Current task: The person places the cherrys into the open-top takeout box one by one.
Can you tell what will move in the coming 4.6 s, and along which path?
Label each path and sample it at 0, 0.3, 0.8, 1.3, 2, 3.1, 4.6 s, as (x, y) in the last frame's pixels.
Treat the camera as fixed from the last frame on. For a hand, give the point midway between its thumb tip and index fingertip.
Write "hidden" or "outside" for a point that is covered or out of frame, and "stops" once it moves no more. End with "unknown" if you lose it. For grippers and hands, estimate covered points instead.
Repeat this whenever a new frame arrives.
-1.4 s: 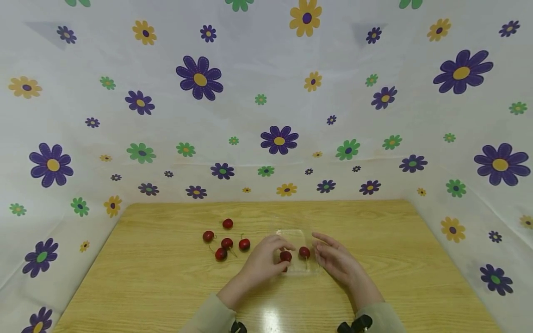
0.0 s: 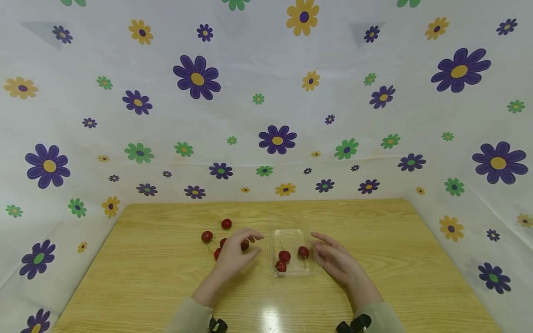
left hand: (263, 241) (255, 239) (241, 234) (229, 232) (217, 229) (211, 229) (212, 233)

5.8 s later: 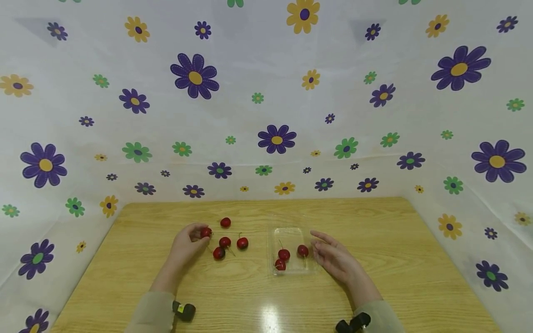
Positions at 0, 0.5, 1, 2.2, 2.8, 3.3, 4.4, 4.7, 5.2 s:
red cherry: (206, 233) (210, 229) (218, 227) (246, 229) (261, 234) (277, 236) (296, 254) (297, 256) (296, 260)
left hand: (212, 230) (216, 225) (224, 225) (250, 227) (266, 231) (281, 233) (299, 252) stops

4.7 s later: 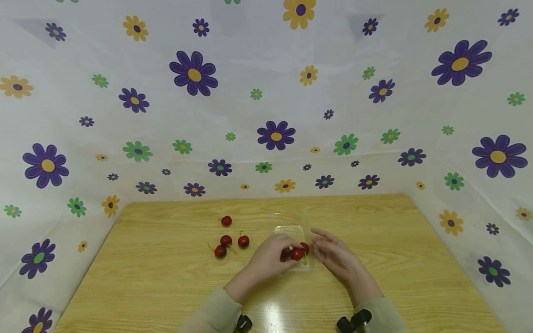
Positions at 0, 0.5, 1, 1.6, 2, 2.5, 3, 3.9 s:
left hand: (301, 253) (301, 253) (300, 252) (293, 247) (285, 244) (274, 243) (261, 242) (238, 242)

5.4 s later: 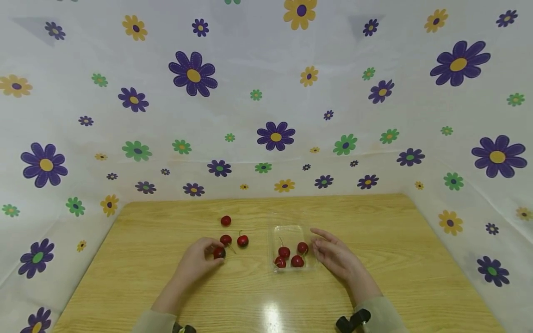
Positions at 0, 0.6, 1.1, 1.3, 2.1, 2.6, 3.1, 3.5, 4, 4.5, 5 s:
dark red cherry: (219, 253) (219, 252) (219, 252) (219, 250) (230, 241) (246, 241) (263, 238) (282, 241) (289, 244) (290, 249) (290, 249)
left hand: (226, 251) (226, 251) (226, 250) (226, 248) (236, 239) (252, 239) (269, 236) (285, 238) (295, 242) stops

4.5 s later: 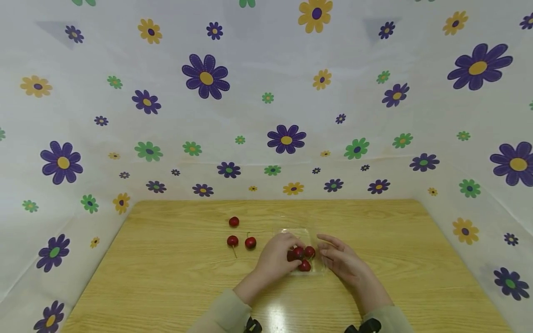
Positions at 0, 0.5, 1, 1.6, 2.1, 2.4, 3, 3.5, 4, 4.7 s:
left hand: (303, 252) (304, 249) (302, 247) (293, 244) (278, 239) (270, 235) (258, 228) (248, 224) (241, 219) (236, 219)

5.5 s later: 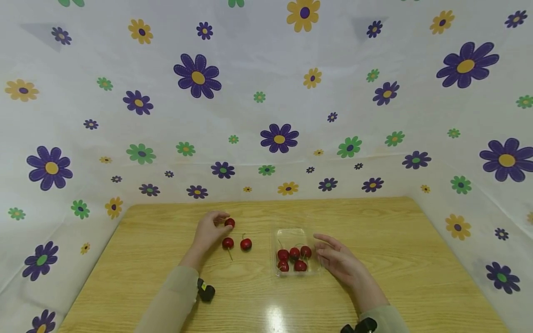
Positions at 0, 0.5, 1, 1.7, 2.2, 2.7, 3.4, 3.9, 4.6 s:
red cherry: (229, 223) (230, 222) (229, 222) (228, 221) (226, 220) (232, 222) (242, 223) (250, 225) (262, 227)
left hand: (233, 219) (234, 221) (233, 220) (232, 219) (232, 219) (236, 220) (247, 221) (255, 223) (266, 225)

